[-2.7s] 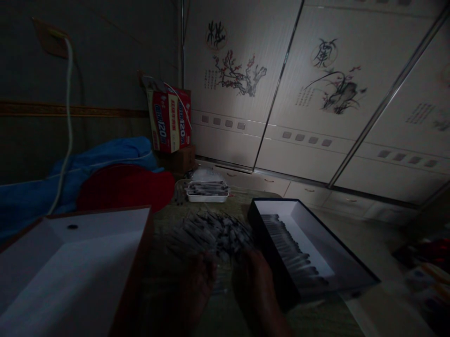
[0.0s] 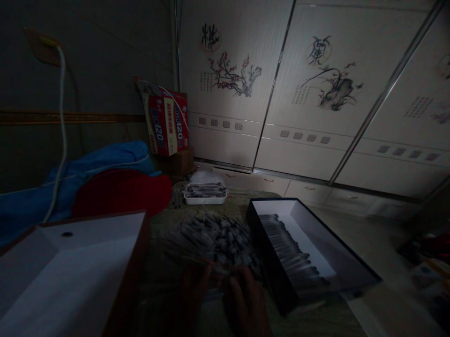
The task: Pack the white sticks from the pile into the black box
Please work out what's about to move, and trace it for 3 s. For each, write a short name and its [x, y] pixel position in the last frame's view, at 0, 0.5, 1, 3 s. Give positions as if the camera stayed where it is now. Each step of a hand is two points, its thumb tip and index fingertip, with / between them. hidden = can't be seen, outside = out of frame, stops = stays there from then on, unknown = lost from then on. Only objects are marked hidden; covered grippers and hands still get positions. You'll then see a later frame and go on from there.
left hand: [214, 265]/[208, 266] [212, 271]/[206, 267] [215, 270]/[211, 269] [218, 272]/[217, 274]
right hand: [234, 279]/[229, 278] [232, 288]/[229, 279] [227, 293]/[228, 285] [234, 282]/[231, 268]

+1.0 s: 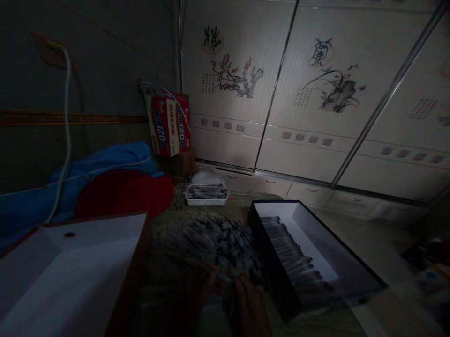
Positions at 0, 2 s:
right hand: [229, 296]/[230, 288] [236, 285]/[233, 271]

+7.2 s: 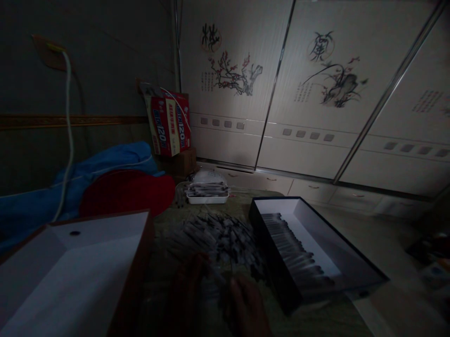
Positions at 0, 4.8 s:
left hand: [202, 254]/[207, 258] [192, 255]/[196, 261]

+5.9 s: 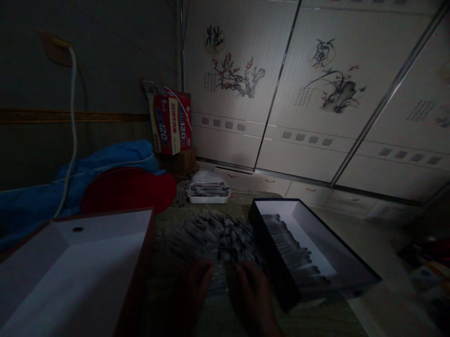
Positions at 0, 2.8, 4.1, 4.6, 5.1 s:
white stick with dark tip: [231, 265] hidden [226, 268] [225, 272] [227, 273]
left hand: [211, 269]/[213, 267] [199, 261]/[206, 263] unknown
right hand: [237, 268]/[231, 275] [248, 264]/[243, 265] [238, 270]/[237, 272] [235, 278]/[234, 276] [237, 287]/[234, 281]

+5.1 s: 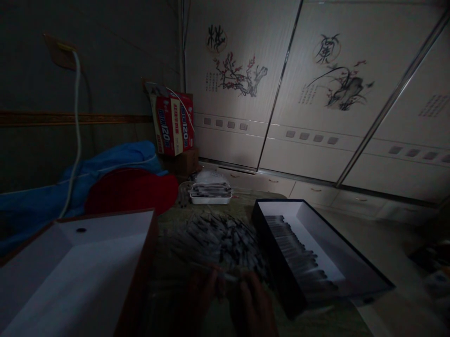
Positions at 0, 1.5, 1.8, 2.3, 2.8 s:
left hand: [213, 275]/[214, 276] [218, 274]/[217, 277] [220, 270]/[220, 278] [227, 281]/[228, 272] [233, 269]/[237, 264]
right hand: [239, 292]/[237, 285] [237, 298]/[234, 291] [235, 297]/[233, 287] [241, 292]/[235, 278] [260, 277]/[256, 268]

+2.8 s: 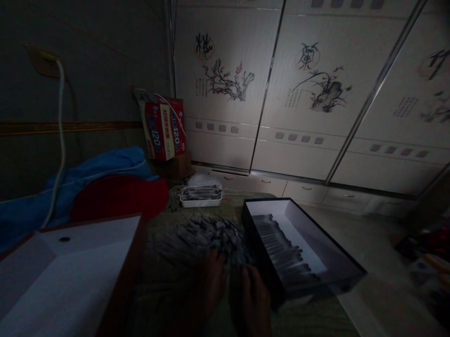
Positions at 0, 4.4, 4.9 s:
left hand: [222, 269]/[226, 264] [187, 256]/[186, 246] [177, 257]/[187, 264]

